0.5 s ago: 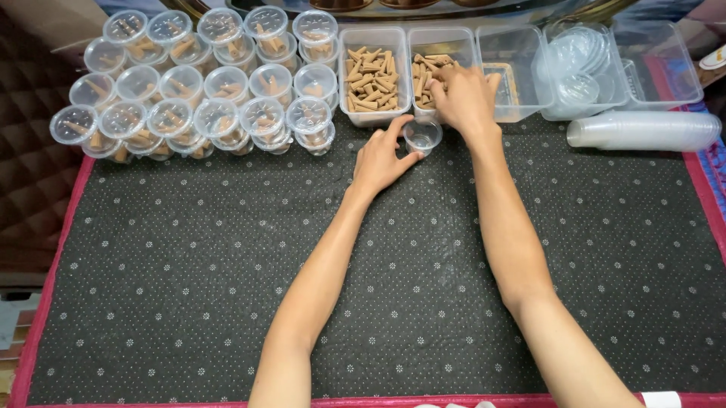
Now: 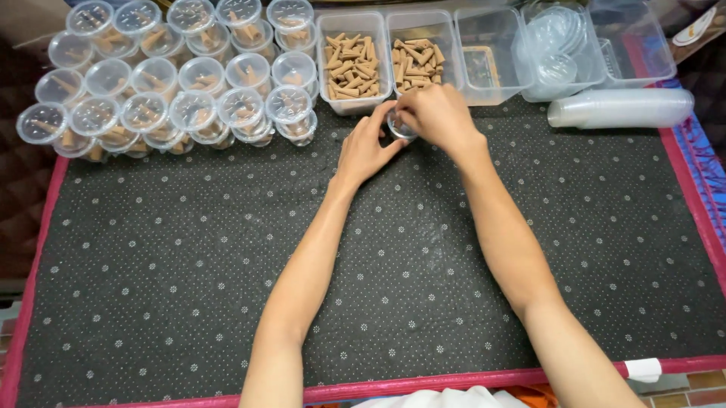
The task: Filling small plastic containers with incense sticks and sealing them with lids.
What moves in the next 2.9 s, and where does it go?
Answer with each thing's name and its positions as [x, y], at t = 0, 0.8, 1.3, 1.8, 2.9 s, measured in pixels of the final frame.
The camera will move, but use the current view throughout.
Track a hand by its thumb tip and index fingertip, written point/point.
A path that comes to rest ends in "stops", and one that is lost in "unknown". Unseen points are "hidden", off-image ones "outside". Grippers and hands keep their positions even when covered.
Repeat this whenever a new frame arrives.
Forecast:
right hand: [402, 114]/[401, 112] [413, 89]/[408, 88] [421, 72]/[408, 74] [423, 62]/[416, 57] [411, 125]/[409, 125]

